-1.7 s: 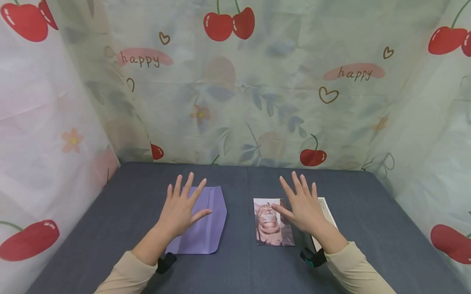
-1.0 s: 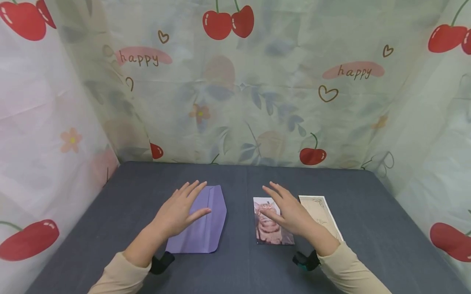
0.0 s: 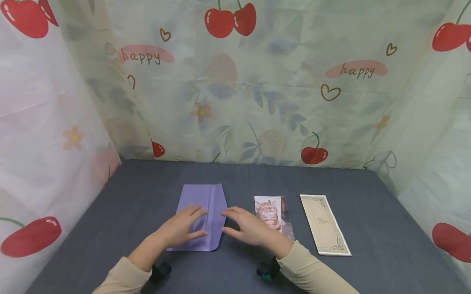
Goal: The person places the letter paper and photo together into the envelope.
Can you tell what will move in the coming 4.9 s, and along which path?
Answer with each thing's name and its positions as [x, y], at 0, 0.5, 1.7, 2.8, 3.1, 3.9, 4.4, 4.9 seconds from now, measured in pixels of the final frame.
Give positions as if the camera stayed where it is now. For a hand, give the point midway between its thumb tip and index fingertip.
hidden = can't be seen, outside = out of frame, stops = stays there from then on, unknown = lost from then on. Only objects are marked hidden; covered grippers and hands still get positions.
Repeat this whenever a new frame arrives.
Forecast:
right hand: [222, 218] [215, 223] [216, 230] [216, 230] [216, 230] [230, 219] [253, 213] [277, 208]

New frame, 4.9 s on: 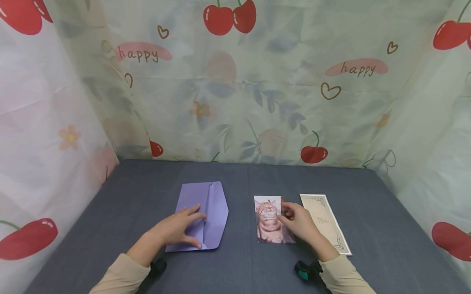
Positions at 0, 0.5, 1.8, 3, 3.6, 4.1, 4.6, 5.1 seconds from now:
cat photo: [274, 219] [274, 219] [274, 218] [273, 213] [268, 209] [263, 208] [257, 208] [249, 209]
right hand: [277, 208] [286, 211] [286, 212] [286, 204] [282, 200] [277, 199] [270, 198] [263, 199]

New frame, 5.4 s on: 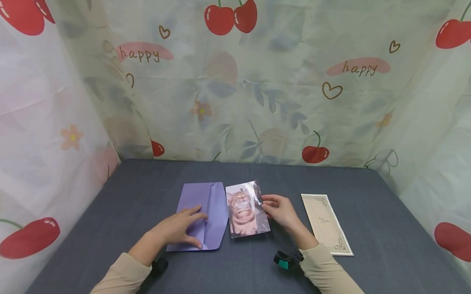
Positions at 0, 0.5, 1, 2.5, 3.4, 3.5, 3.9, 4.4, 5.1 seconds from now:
cat photo: [247, 210] [238, 211] [234, 213] [218, 213] [214, 213] stops
right hand: [261, 200] [253, 201] [248, 203] [235, 203] [228, 204] [228, 204] [225, 205] [221, 207] [215, 208]

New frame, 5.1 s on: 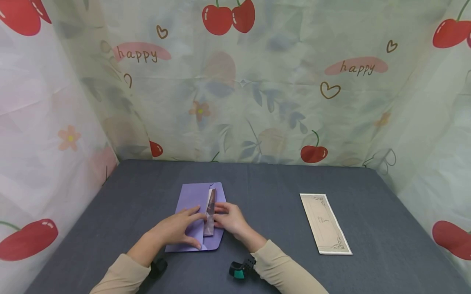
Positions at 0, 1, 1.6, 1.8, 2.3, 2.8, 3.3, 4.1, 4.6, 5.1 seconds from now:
right hand: [214, 208] [211, 208] [210, 208] [209, 209] [209, 209] [209, 208] [211, 208] [233, 207] [255, 207] [286, 202]

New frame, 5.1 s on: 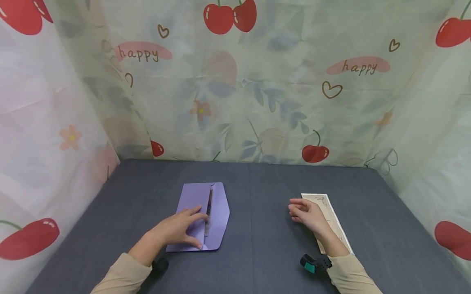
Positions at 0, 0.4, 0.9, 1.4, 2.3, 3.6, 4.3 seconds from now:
folded cream letter paper: [325, 221] [325, 221] [325, 221] [325, 222] [325, 221] [317, 212] [311, 210]
right hand: [288, 202] [312, 201] [332, 207] [332, 213] [332, 217] [326, 202] [320, 199]

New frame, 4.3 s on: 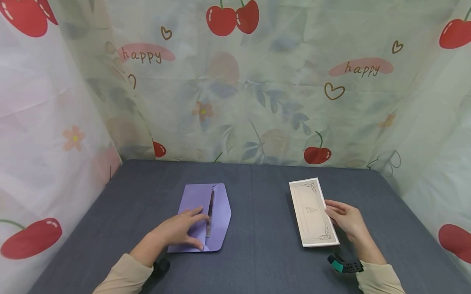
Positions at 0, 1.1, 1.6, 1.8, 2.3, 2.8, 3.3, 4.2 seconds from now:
folded cream letter paper: [313, 212] [296, 209] [291, 209] [289, 209] [281, 210] [274, 211] [268, 212] [258, 214]
right hand: [323, 201] [306, 198] [300, 198] [298, 198] [290, 199] [283, 199] [279, 200] [269, 202]

